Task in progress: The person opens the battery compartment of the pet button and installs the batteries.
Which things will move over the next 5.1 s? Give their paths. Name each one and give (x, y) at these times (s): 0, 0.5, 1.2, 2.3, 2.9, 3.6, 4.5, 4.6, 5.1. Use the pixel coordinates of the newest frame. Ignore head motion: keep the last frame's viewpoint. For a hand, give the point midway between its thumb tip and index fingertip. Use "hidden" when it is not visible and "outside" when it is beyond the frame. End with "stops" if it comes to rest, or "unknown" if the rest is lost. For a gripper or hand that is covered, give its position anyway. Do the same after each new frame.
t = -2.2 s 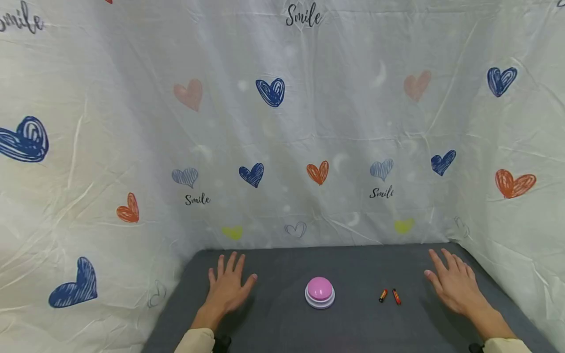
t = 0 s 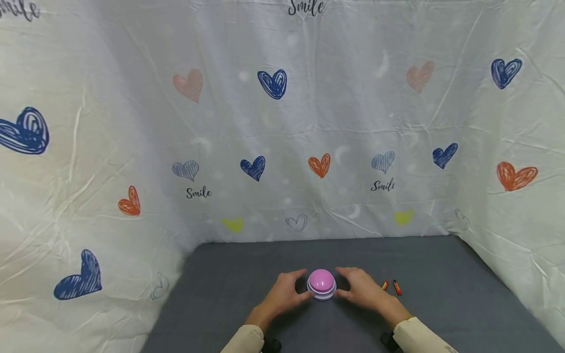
pink and white pet button: (321, 284) (321, 284) (320, 280) (318, 262) (315, 261) (316, 272) (320, 290) stops
white battery cover: hidden hidden hidden hidden (315, 252) (316, 263) (320, 282) stops
left hand: (293, 277) (297, 282) (295, 277) (289, 256) (288, 252) (289, 264) (291, 284) stops
right hand: (318, 277) (311, 282) (309, 276) (311, 260) (311, 265) (313, 275) (315, 292) (316, 293) (309, 281)

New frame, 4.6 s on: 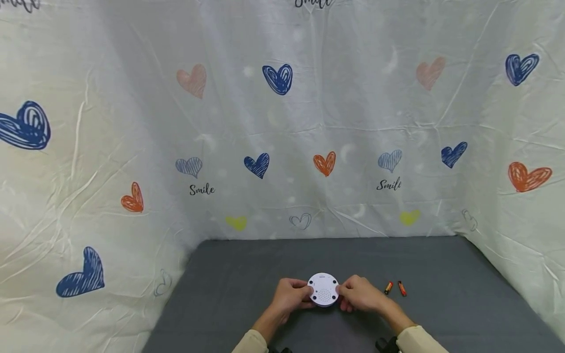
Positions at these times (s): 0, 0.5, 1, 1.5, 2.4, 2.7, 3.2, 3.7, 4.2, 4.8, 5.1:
white battery cover: (323, 281) (323, 282) (324, 283) (324, 283) (324, 282) (324, 282) (323, 282) (323, 282) (349, 271) (395, 268) (413, 280)
right hand: (319, 293) (313, 280) (304, 281) (305, 282) (304, 281) (304, 280) (303, 279) (304, 274) (329, 263) (374, 263) (393, 271)

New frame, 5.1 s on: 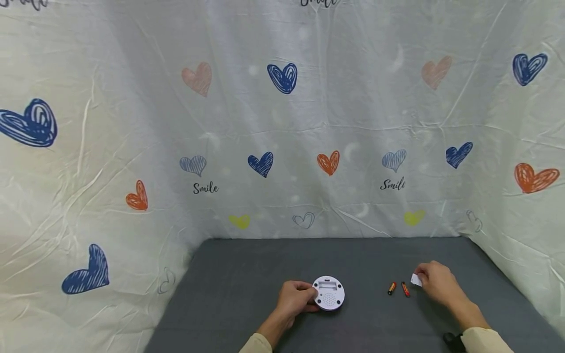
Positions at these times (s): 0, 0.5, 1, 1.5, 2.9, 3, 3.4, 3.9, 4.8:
white battery cover: (418, 280) (429, 290) stops
orange and black battery: (405, 289) (405, 289) (405, 289) (405, 289) (387, 274) (381, 271) (365, 266) (350, 269) (334, 278)
right hand: (396, 272) (408, 282) (400, 275) (387, 281) (364, 276) (359, 272) (342, 266) (329, 266) (314, 276)

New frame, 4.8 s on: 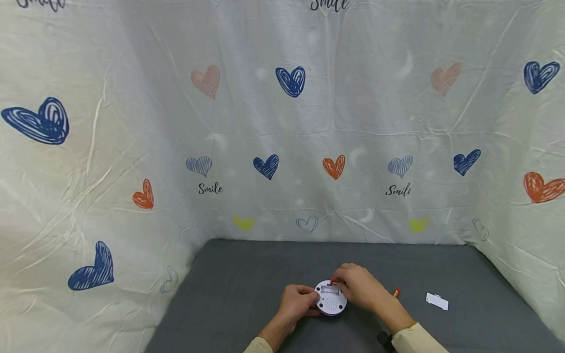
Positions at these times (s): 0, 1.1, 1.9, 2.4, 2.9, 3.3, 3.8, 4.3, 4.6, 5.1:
right hand: (317, 281) (312, 285) (320, 281) (319, 284) (319, 286) (319, 286) (323, 278) (343, 269) (356, 270) (371, 285)

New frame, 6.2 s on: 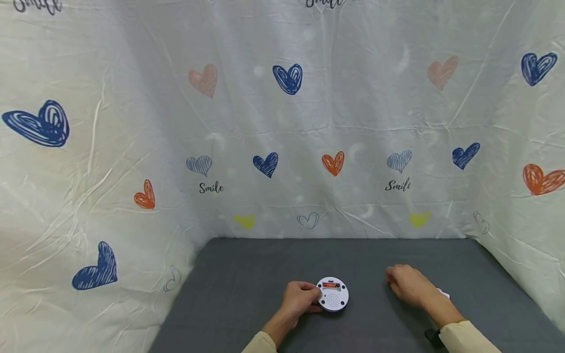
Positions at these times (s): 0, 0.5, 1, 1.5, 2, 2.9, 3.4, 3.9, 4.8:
orange and black battery: (388, 282) (377, 275) (365, 269) (351, 268) (340, 273) (327, 282) (325, 286) (326, 287) (330, 288)
right hand: (370, 280) (358, 273) (346, 267) (332, 266) (322, 270) (310, 278) (308, 281) (308, 284) (312, 279)

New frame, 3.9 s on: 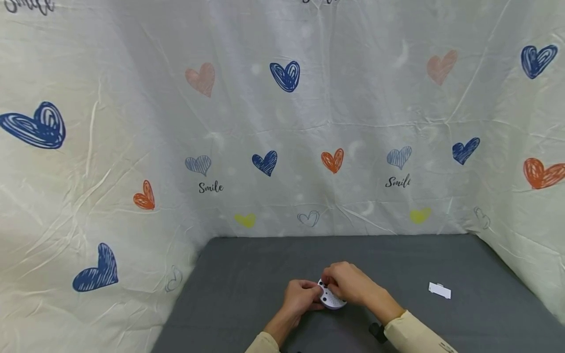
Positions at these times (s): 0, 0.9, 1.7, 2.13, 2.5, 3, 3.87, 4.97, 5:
white battery cover: (440, 290) (440, 290) (440, 290) (440, 290) (440, 290) (440, 290) (435, 289) (414, 276) (412, 275)
right hand: (309, 282) (313, 277) (313, 281) (314, 279) (326, 272) (375, 269) (422, 286) (398, 278) (396, 277)

